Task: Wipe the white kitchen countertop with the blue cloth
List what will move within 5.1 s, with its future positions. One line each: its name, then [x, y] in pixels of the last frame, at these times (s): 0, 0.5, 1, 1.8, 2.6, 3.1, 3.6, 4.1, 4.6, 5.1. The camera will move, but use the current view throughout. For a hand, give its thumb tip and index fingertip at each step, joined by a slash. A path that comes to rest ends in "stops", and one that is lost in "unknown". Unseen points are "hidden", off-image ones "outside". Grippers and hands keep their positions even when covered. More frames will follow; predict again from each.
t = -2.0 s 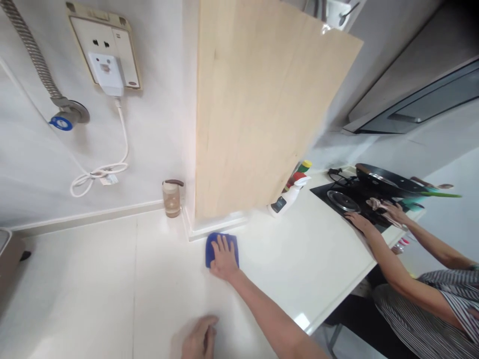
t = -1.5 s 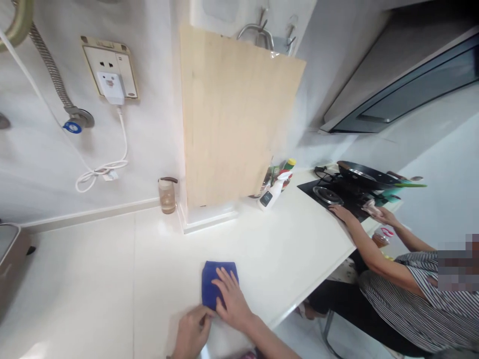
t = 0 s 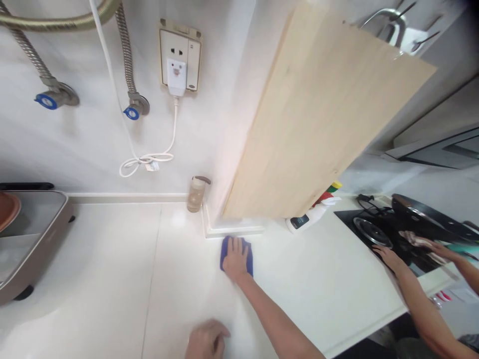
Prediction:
blue cloth: [237, 256] [230, 296] [237, 310] [225, 307] [221, 304] [222, 308] [223, 307] [222, 305] [233, 308] [318, 303]
left hand: [217, 339]/[230, 341] [217, 346]/[230, 345] [215, 323]/[214, 306] [202, 318]/[213, 307] [203, 317]/[204, 293] [211, 318]/[219, 306] [205, 320]/[210, 304] [206, 294]/[205, 277] [184, 288]/[181, 270] [187, 288]/[185, 267]
right hand: [227, 260]/[230, 240] [225, 308]/[222, 279] [258, 304]/[257, 287] [253, 315]/[251, 300] [224, 327]/[221, 323] [225, 321]/[219, 315] [243, 305]/[242, 290] [241, 296]/[239, 285] [223, 307]/[218, 287] [310, 293]/[309, 278]

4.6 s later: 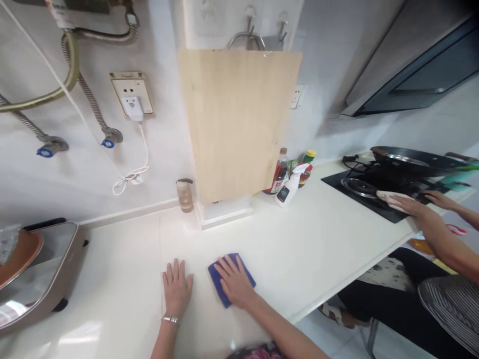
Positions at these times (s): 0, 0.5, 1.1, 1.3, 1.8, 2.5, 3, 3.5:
blue cloth: [231, 278] [310, 259] [251, 233] [223, 242] [236, 284] [330, 269] [304, 278] [250, 294]
right hand: [223, 280]/[215, 265] [301, 253]/[299, 242] [242, 227]/[247, 219] [212, 240]/[216, 229] [227, 294]/[219, 273] [322, 267]/[317, 252] [292, 268]/[293, 254] [237, 297]/[234, 275]

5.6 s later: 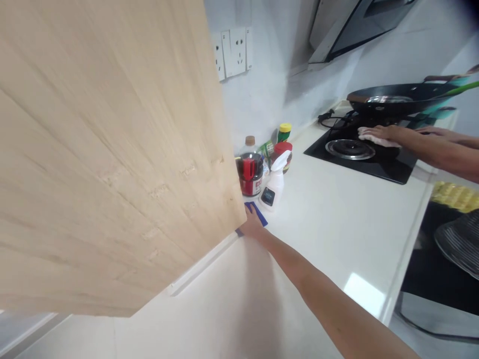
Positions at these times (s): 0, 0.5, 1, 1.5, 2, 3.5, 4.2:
blue cloth: [252, 216] [255, 231] [284, 289] outside outside [259, 257] outside
right hand: [236, 220]/[232, 210] [245, 234]/[237, 223] [271, 290]/[259, 270] outside outside [249, 257]/[243, 244] outside/[199, 336]

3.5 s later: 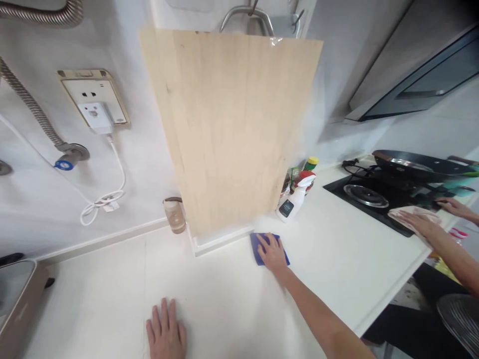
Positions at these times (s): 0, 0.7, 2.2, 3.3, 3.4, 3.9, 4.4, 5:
blue cloth: [269, 249] [225, 307] [174, 277] [176, 256] [177, 260] [178, 253] [177, 252] [189, 306]
left hand: [177, 324]/[172, 304] [178, 324]/[174, 303] [183, 273]/[180, 258] [188, 258]/[184, 245] [188, 261]/[184, 248] [189, 255]/[186, 242] [187, 254]/[184, 241] [200, 312]/[198, 289]
right hand: [261, 246]/[258, 236] [211, 308]/[212, 286] [286, 342]/[281, 318] stops

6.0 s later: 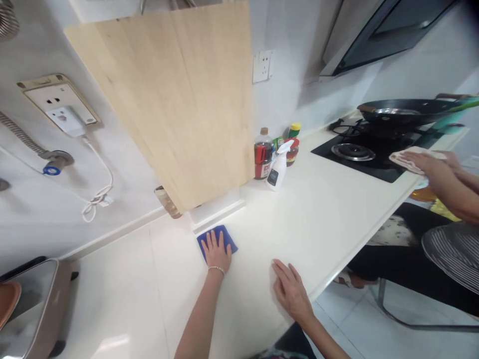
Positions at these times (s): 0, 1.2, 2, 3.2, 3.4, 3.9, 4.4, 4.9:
blue cloth: [217, 244] hidden [236, 226] [240, 320] [208, 357] [175, 298] [176, 245] [178, 243]
right hand: [278, 282]/[271, 265] [280, 282]/[272, 265] [283, 280]/[271, 262] [298, 271]/[289, 268] [297, 275]/[288, 272] [295, 277]/[287, 273] [292, 273]/[287, 270] [292, 271]/[286, 268]

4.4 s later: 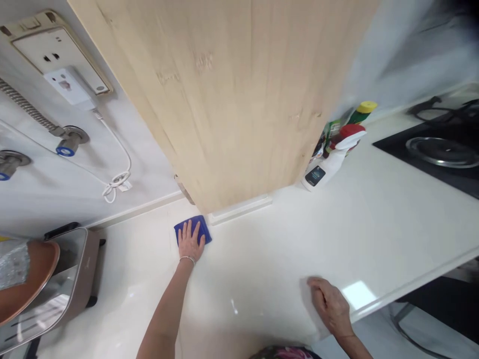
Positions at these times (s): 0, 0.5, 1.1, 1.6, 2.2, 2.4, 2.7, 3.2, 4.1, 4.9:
blue cloth: [192, 232] [195, 231] [203, 301] [191, 248] [151, 229] [132, 245] [127, 279] [178, 330] [200, 258] [137, 303]
left hand: [202, 236]/[198, 223] [204, 235]/[199, 222] [213, 309]/[212, 288] [200, 253]/[198, 237] [161, 230]/[155, 220] [144, 243]/[137, 235] [138, 277]/[130, 266] [189, 335]/[183, 311] [211, 262]/[206, 246] [149, 303]/[142, 287]
right hand: [317, 290]/[310, 285] [317, 289]/[311, 284] [312, 293]/[308, 282] [306, 295]/[307, 277] stops

